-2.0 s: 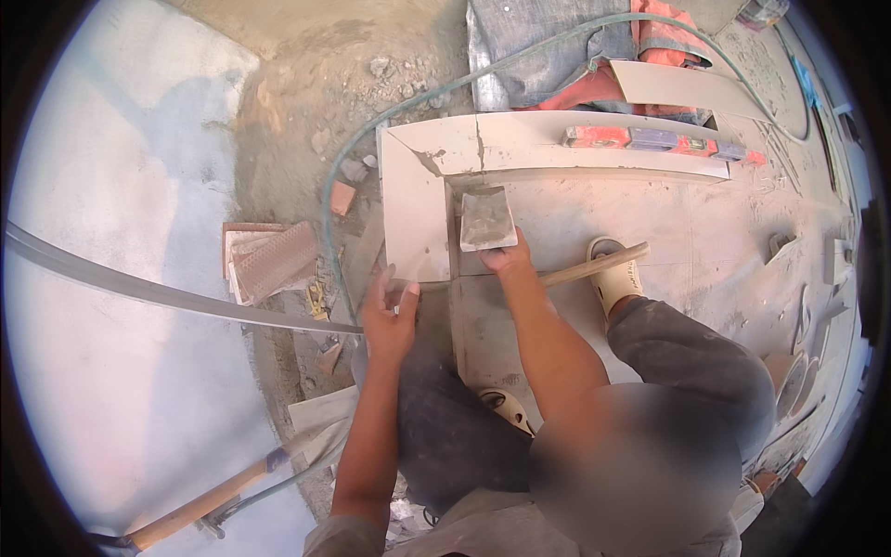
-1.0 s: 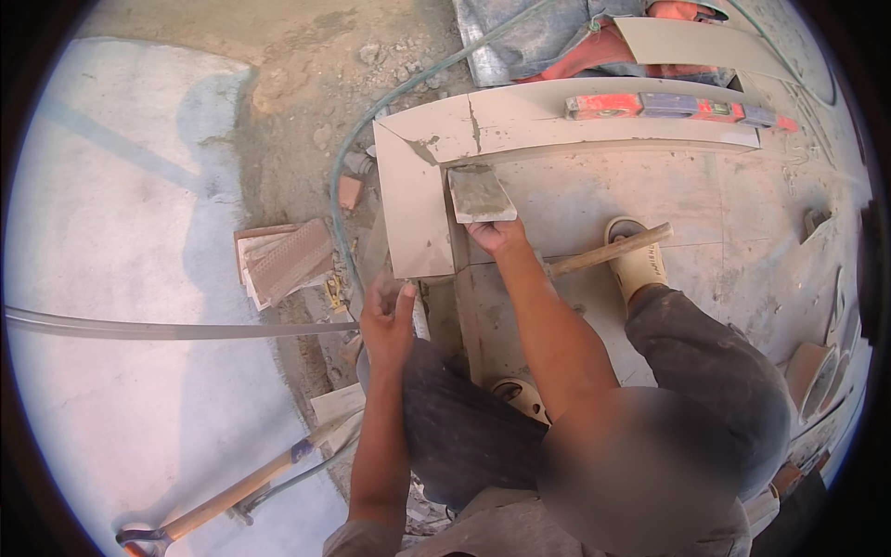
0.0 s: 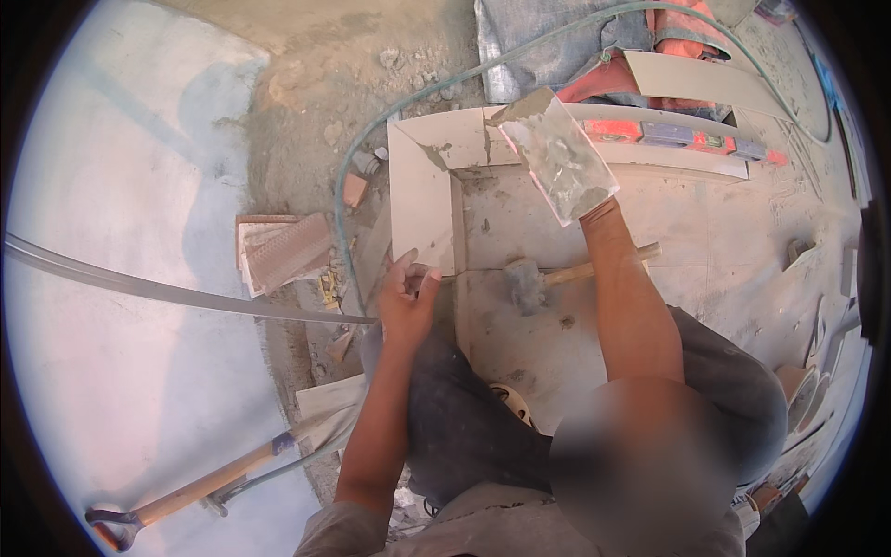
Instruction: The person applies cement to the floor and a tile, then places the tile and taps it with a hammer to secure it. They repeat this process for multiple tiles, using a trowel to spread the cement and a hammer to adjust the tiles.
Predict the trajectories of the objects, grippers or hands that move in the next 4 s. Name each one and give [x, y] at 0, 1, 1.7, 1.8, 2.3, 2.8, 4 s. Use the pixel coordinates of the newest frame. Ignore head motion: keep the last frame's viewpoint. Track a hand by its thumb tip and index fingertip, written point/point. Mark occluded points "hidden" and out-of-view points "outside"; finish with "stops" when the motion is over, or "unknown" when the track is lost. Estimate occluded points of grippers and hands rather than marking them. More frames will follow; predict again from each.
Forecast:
white rectangular plastering float: [558, 159] hidden [791, 350] [776, 324] [746, 290] [711, 250] [616, 144]
left hand: [435, 272]/[410, 253] [466, 253]/[447, 233] [491, 173]/[494, 183] [490, 164]/[493, 178] [484, 159]/[488, 176] [487, 160]/[491, 179] [498, 161]/[501, 173]
right hand: [572, 136]/[551, 111] [690, 473]/[688, 466] [791, 366]/[799, 348] [788, 335]/[796, 312] [762, 286]/[767, 265] [728, 241]/[728, 221] [604, 124]/[600, 105]

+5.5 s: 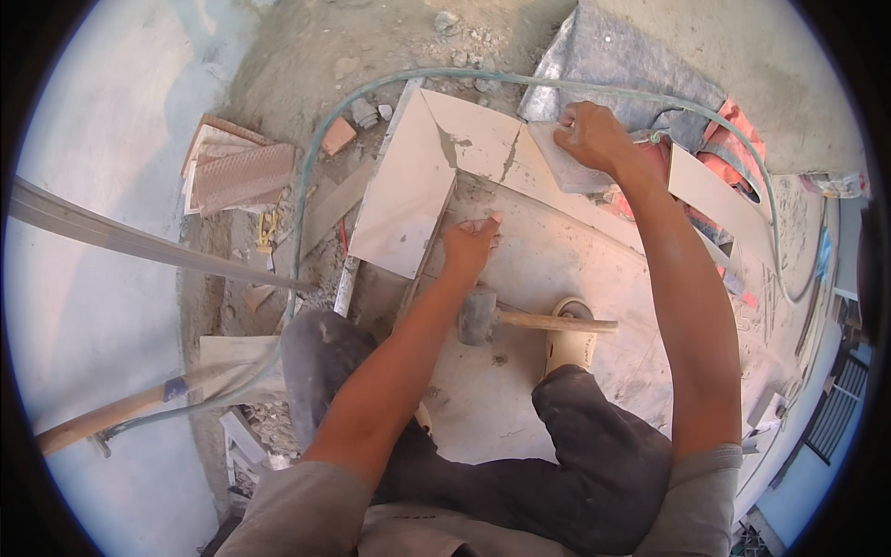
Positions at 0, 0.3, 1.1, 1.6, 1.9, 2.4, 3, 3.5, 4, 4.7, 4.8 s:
white rectangular plastering float: [568, 157] [556, 145] [577, 151] [546, 174] [544, 174] [548, 169] [606, 168] [611, 177] [594, 168] [498, 131] [473, 128]
left hand: [500, 207]/[494, 220] [530, 334]/[508, 321] [520, 368]/[524, 368] [498, 375]/[501, 378] [500, 370]/[502, 374] [502, 358]/[499, 356] [485, 181]/[482, 199] [488, 171]/[477, 190] [490, 171]/[489, 190] [499, 175]/[496, 191] [501, 176]/[499, 191]
right hand: [563, 133]/[572, 124] [544, 123]/[556, 118] [575, 137]/[565, 132] [547, 153]/[535, 153] [540, 150]/[531, 151] [548, 142]/[536, 146] [614, 146]/[598, 144] [619, 153]/[604, 152] [601, 143]/[586, 142] [493, 116]/[491, 102] [464, 110]/[464, 98]

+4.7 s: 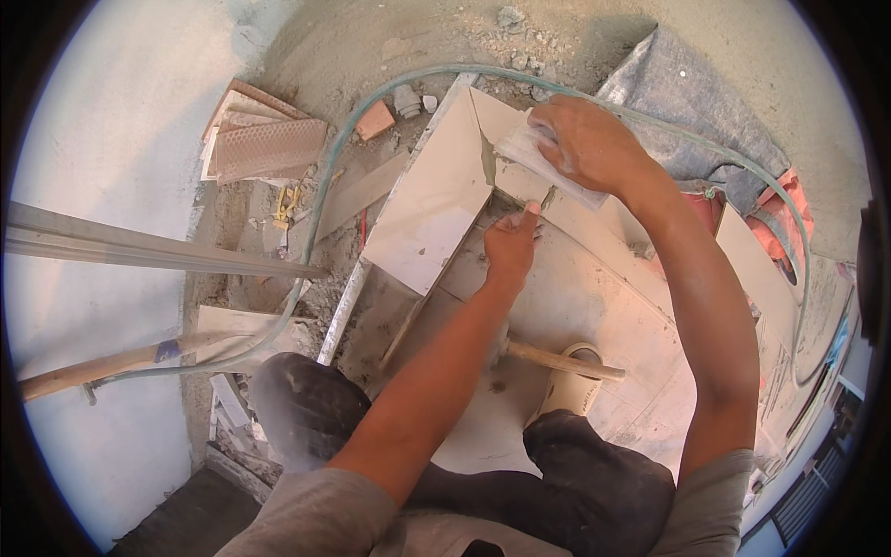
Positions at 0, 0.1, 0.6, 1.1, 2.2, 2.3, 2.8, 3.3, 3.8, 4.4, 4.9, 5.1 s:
white rectangular plastering float: [547, 159] [521, 149] [570, 183] [668, 194] [690, 229] [692, 230] [688, 237] [537, 324] [446, 343] [401, 417] [416, 467] [469, 527]
left hand: [538, 203]/[532, 217] [541, 204]/[535, 218] [550, 203]/[550, 222] [546, 198]/[544, 214] [523, 200]/[529, 212] [525, 196]/[529, 211] [540, 239]/[532, 255] [365, 405]/[351, 415] [306, 437]/[301, 437] [313, 437]/[317, 434] [319, 437]/[324, 434] [318, 427]/[322, 428]
right hand: [545, 142]/[545, 124] [514, 128]/[517, 113] [555, 163]/[554, 155] [652, 176]/[637, 170] [684, 210]/[668, 204] [685, 211]/[669, 206] [689, 217]/[670, 204] [531, 311]/[513, 294] [449, 341]/[427, 310] [382, 397]/[391, 365] [410, 485]/[420, 433] outside/[497, 530]

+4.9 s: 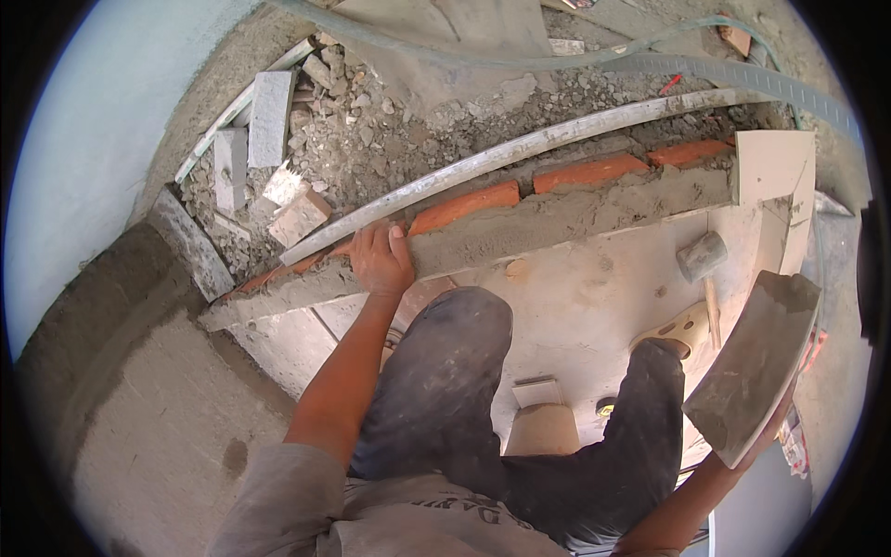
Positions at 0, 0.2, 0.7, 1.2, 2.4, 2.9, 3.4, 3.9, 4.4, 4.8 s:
white rectangular plastering float: [753, 366] [743, 426] [508, 502] [474, 420] hidden hidden [479, 417] stops
wooden-handled pointed trowel: hidden hidden [521, 466] [521, 466] [525, 466] [526, 472] [520, 479] [506, 419] [474, 439] [482, 428]
left hand: [396, 230]/[397, 227] [399, 214]/[391, 217] [411, 167]/[402, 159] [364, 190]/[357, 178] [357, 214]/[349, 205] [358, 212]/[351, 203] [348, 209]/[343, 199] stops
right hand: [767, 383]/[788, 343] [755, 466]/[774, 427] [516, 505]/[524, 511] [468, 421]/[482, 423] [526, 475]/[535, 476] [513, 476]/[507, 479] [510, 477]/[501, 466] [484, 405]/[489, 411] [451, 429]/[459, 434] [465, 436]/[459, 430]

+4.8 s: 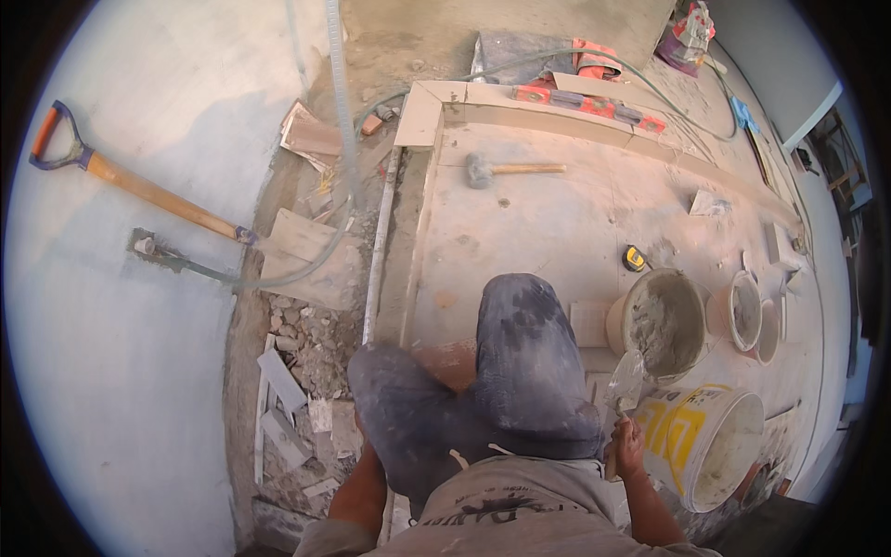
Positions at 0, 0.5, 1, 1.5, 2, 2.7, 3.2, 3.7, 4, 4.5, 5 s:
wooden-handled pointed trowel: [624, 398] [680, 187] [573, 99] [526, 74] [482, 65] [460, 84] [458, 81] [462, 83] [460, 83] [511, 73] [552, 166]
left hand: [378, 411]/[373, 414] [377, 408]/[372, 410] [381, 248]/[378, 252] [452, 110]/[448, 125] [453, 107]/[449, 121] [455, 112]/[456, 122] stops
right hand: [624, 418]/[620, 425] [670, 205]/[662, 211] [552, 95]/[553, 102] [510, 75]/[512, 77] [474, 60]/[478, 60] [455, 76]/[458, 72] [454, 67]/[453, 63] [459, 71]/[458, 70] [457, 74]/[457, 71] [489, 75]/[492, 76] [537, 158]/[538, 163]

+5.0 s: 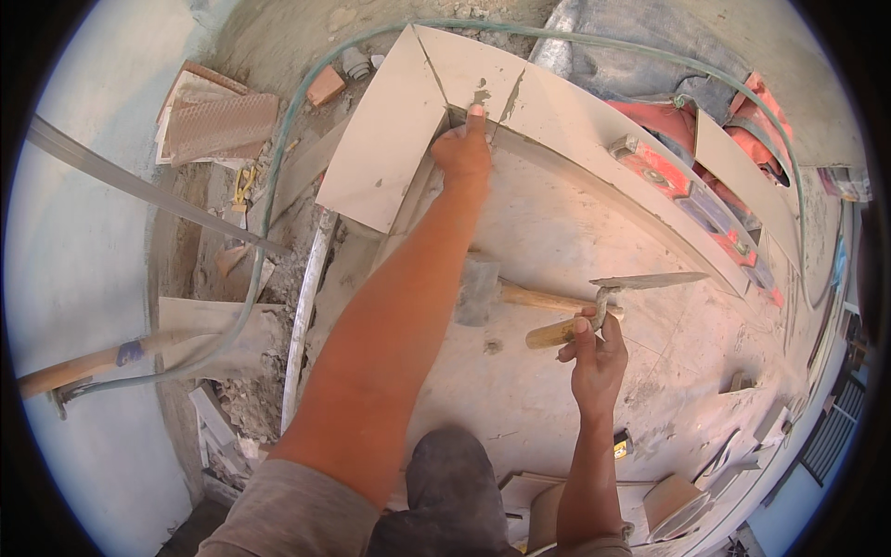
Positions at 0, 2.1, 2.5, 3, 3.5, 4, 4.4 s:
wooden-handled pointed trowel: [606, 299] [585, 366] [587, 361] [584, 361] [585, 350] [612, 436] [620, 543]
left hand: [480, 108]/[480, 132] [446, 123]/[483, 45] [446, 121]/[486, 43] [439, 134]/[479, 40] [338, 424]/[286, 378] [314, 454]/[279, 430] [312, 448]/[284, 423]
right hand: [584, 323]/[583, 316] [574, 379]/[570, 366] [575, 374]/[571, 361] [575, 372]/[570, 360] [576, 360]/[572, 349] [604, 449]/[596, 443] [613, 556]/[611, 554]

